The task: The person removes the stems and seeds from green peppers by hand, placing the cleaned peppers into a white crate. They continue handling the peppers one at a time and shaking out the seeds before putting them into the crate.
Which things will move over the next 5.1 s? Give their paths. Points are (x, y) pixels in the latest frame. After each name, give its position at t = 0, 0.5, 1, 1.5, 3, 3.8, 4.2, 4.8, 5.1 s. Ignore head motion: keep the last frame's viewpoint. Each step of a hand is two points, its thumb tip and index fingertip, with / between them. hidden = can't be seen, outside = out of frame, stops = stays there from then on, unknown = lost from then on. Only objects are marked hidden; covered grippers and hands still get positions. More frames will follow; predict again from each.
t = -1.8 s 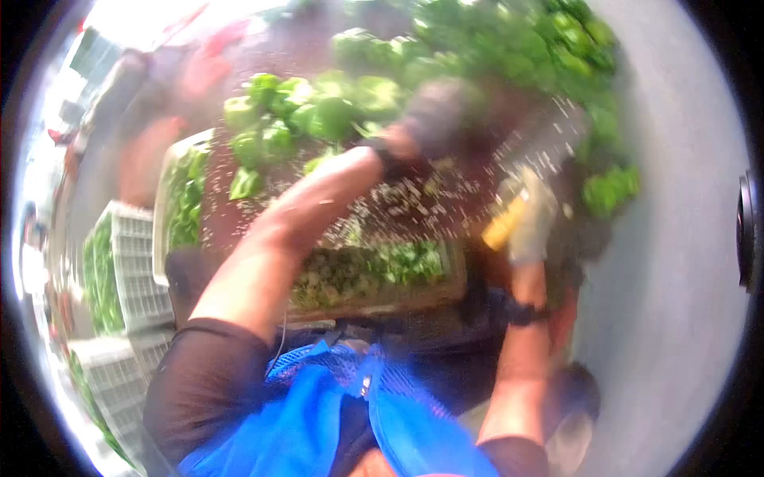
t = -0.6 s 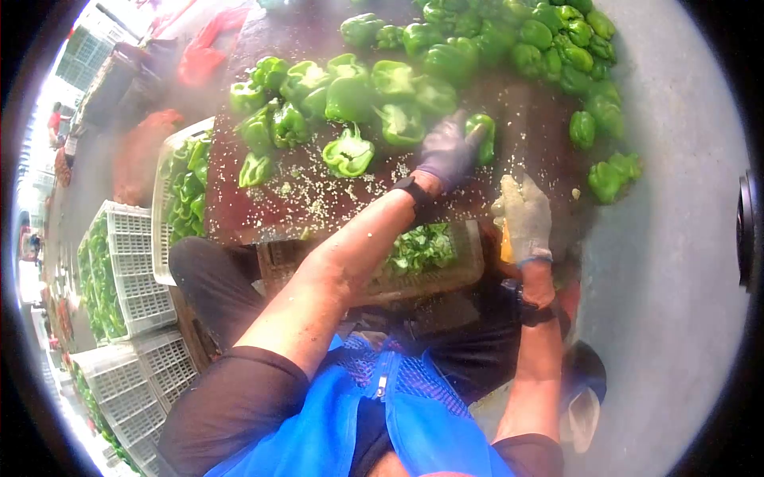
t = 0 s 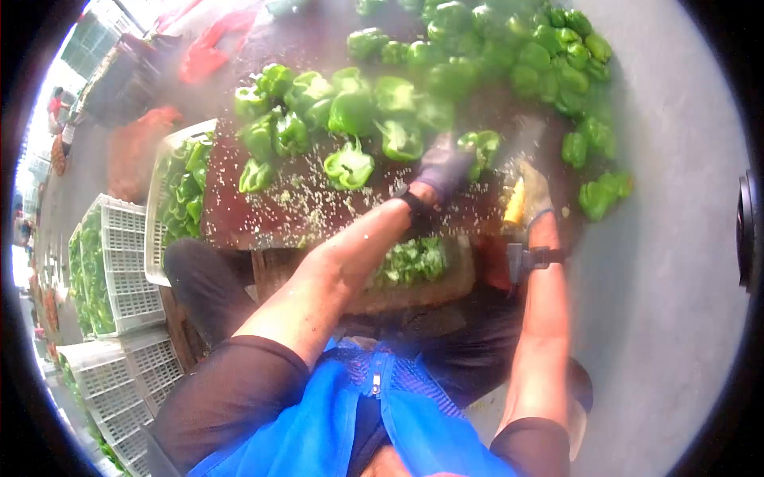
cleaver with yellow handle: (523, 155) (552, 142) (561, 135) (556, 134) (489, 148) (518, 132) (537, 127) (514, 127) (434, 186)
green bell pepper: hidden hidden (458, 69) (437, 191) (434, 140) (445, 137) stops
green bell pepper: hidden hidden hidden hidden hidden hidden (438, 20) (413, 168) (409, 167)
left hand: (466, 156)/(464, 142) (460, 82)/(458, 69) (451, 93)/(443, 82) (441, 207)/(432, 165) (422, 131)/(413, 127) (445, 58)/(438, 52) (457, 44)/(430, 22) (411, 199)/(397, 141) (410, 201)/(393, 143)
right hand: (519, 160)/(512, 169) (550, 149)/(541, 158) (554, 150)/(546, 150) (530, 164)/(521, 167) (487, 152)/(482, 159) (509, 154)/(503, 155) (526, 149)/(520, 153) (494, 173)/(489, 174) (438, 214)/(437, 220)

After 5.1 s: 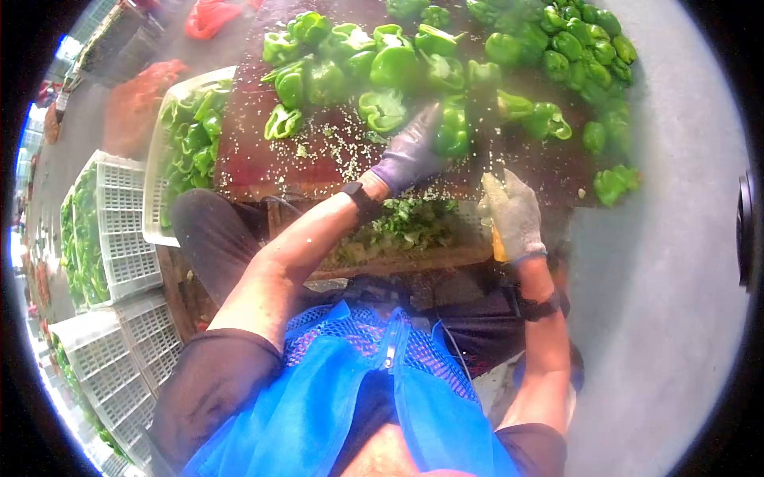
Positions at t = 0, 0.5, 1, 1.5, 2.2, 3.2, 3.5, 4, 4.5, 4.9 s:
cleaver with yellow handle: (487, 149) (476, 133) (494, 124) (534, 119) (566, 106) (407, 159) (395, 153) (378, 148) (430, 94) (496, 101)
green bell pepper: (451, 129) (454, 133) (446, 99) (480, 128) (480, 128) (480, 128) hidden hidden hidden hidden
green bell pepper: hidden hidden (505, 48) (519, 47) (468, 87) (383, 150) (386, 149) (350, 147) (384, 103) (374, 108)
left hand: (453, 161)/(443, 103) (451, 143)/(445, 112) (442, 98)/(419, 94) (517, 53)/(497, 37) (476, 110)/(449, 57) (357, 159)/(363, 127) (365, 162)/(355, 143) (359, 155)/(336, 137) (375, 109)/(346, 73) (400, 29)/(389, 30)
right hand: (490, 177)/(485, 182) (471, 151)/(471, 161) (499, 144)/(494, 149) (530, 134)/(522, 140) (553, 127)/(546, 130) (422, 189)/(427, 194) (412, 176)/(418, 187) (385, 160)/(389, 164) (435, 118)/(432, 126) (492, 126)/(485, 128)

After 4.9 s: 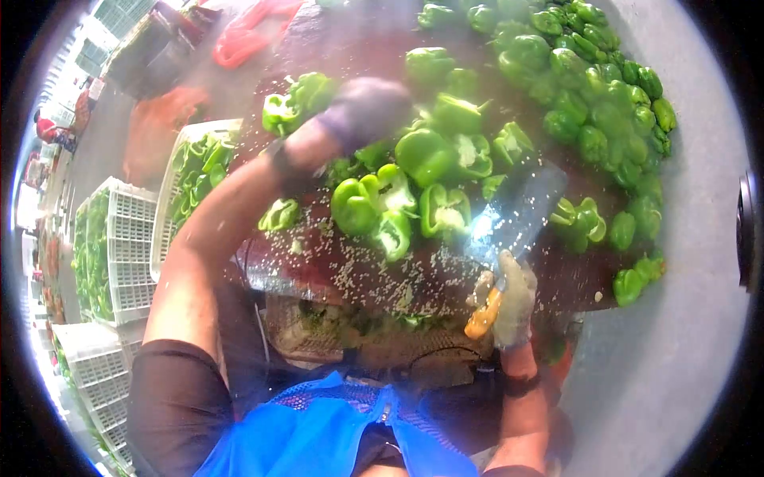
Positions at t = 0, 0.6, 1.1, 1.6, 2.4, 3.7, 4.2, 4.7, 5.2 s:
cleaver with yellow handle: (516, 221) (549, 229) (527, 233) (483, 243) (537, 223) (390, 291) (375, 309) (363, 286) (488, 298)
small green bell pepper: (461, 82) (477, 71) (349, 209) (320, 242) hidden hidden hidden hidden hidden
green bell pepper: (429, 66) (429, 66) (429, 66) (429, 66) (440, 50) (357, 276) (343, 284) (316, 244) (297, 239)
left hand: (411, 114)/(398, 113) (469, 87)/(471, 82) (339, 198)/(364, 198) (294, 225)/(302, 227) (443, 70)/(438, 57) (346, 303)/(338, 252) (339, 310)/(321, 263) (323, 270)/(317, 247) (284, 253)/(309, 240)
right hand: (504, 254)/(496, 253) (533, 262)/(526, 260) (508, 272)/(499, 273) (472, 287)/(465, 288) (517, 262)/(513, 258) (396, 338)/(402, 332) (373, 333)/(381, 334) (364, 306)/(372, 314) (478, 310)/(460, 317)

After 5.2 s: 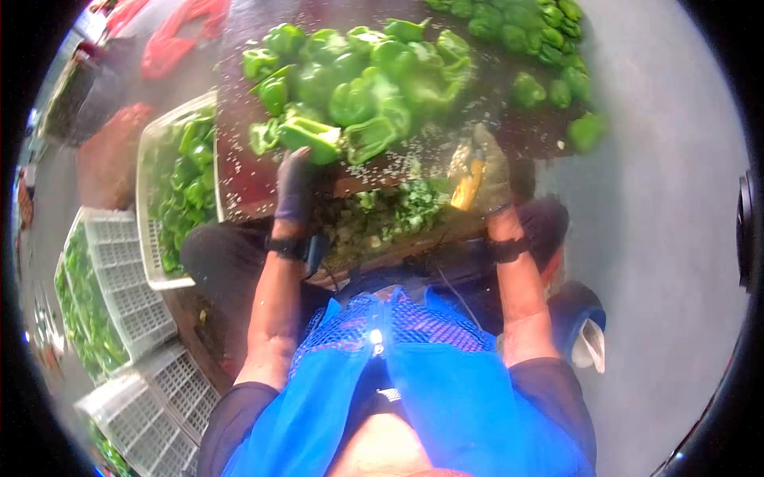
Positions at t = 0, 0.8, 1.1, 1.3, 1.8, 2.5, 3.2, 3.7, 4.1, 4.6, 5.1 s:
green bell pepper: (310, 138) (302, 143) (346, 159) (353, 174) (379, 165) (365, 176) (420, 153) (406, 170) (397, 164) (390, 184) (339, 149)
left hand: (305, 149)/(320, 138) (285, 150)/(313, 140) (324, 149)/(346, 142) (336, 152)/(360, 144) (374, 161)/(369, 150) (372, 169)/(389, 166) (394, 222)/(397, 198) (390, 183)/(387, 163) (402, 184)/(398, 173) (405, 230)/(397, 232) (355, 163)/(326, 108)
right hand: (477, 130)/(466, 142) (506, 107)/(497, 130) (382, 136)/(372, 143) (366, 137)/(351, 141) (385, 141)/(393, 131) (356, 183)/(382, 149) (442, 126)/(428, 121) (424, 134)/(411, 132) (397, 165)/(399, 153) (394, 153)/(403, 131) (348, 143)/(356, 112)

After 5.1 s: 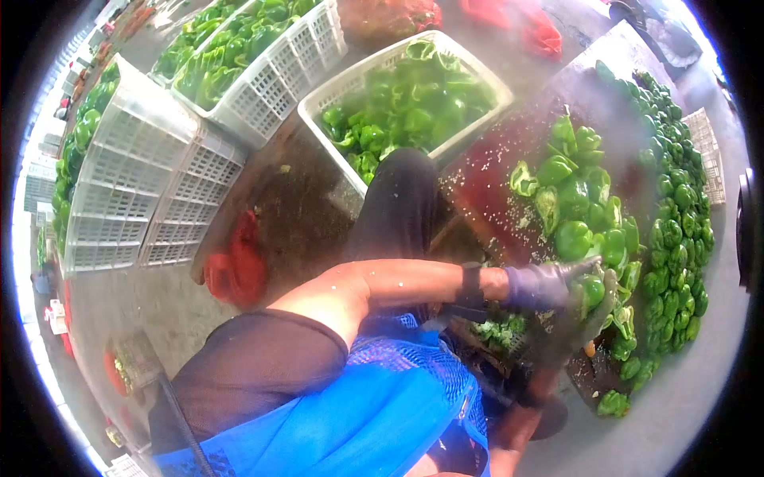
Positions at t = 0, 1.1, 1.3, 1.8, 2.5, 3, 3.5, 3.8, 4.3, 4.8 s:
green pepper half: hidden (554, 297) (556, 309) (577, 330) (584, 334) (575, 334) (484, 108) hidden hidden hidden
left hand: (575, 301)/(596, 252) (555, 278)/(550, 265) (566, 289)/(553, 281) (556, 268)/(562, 260) (565, 346)/(566, 343) (598, 334)/(612, 314) (506, 127)/(497, 104) (478, 73)/(469, 69) (504, 99)/(496, 78) (564, 182)/(568, 151)
right hand: (592, 293)/(607, 282) (579, 280)/(573, 271) (580, 295)/(573, 284) (600, 325)/(596, 304) (602, 326)/(600, 313) (601, 334)/(597, 314) (594, 310)/(586, 286) (581, 303)/(574, 286) (580, 295)/(575, 282) (541, 217)/(539, 206)

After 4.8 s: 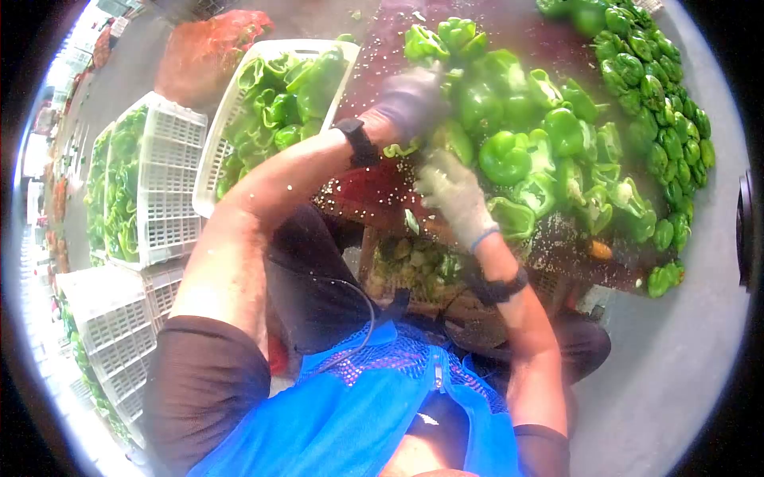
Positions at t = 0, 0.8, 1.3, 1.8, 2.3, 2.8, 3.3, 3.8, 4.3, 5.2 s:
green pepper half: (505, 156) (506, 167) (466, 184) (473, 182) (476, 171) (476, 166) (479, 172) (431, 164) (468, 168) (470, 187)
left hand: (447, 104)/(433, 64) (485, 176)/(488, 150) (462, 214)/(460, 189) (466, 229)/(471, 199) (475, 215)/(478, 204) (473, 212)/(472, 208) (470, 191)/(476, 187) (431, 188)/(414, 176) (435, 205)/(419, 166) (439, 190)/(442, 165)
right hand: (434, 170)/(431, 154) (543, 192)/(530, 168) (477, 202)/(484, 188) (479, 188)/(485, 180) (483, 176)/(487, 170) (484, 185)/(474, 166) (484, 163)/(470, 149) (424, 170)/(432, 157) (485, 172)/(485, 149) (483, 194)/(479, 179)

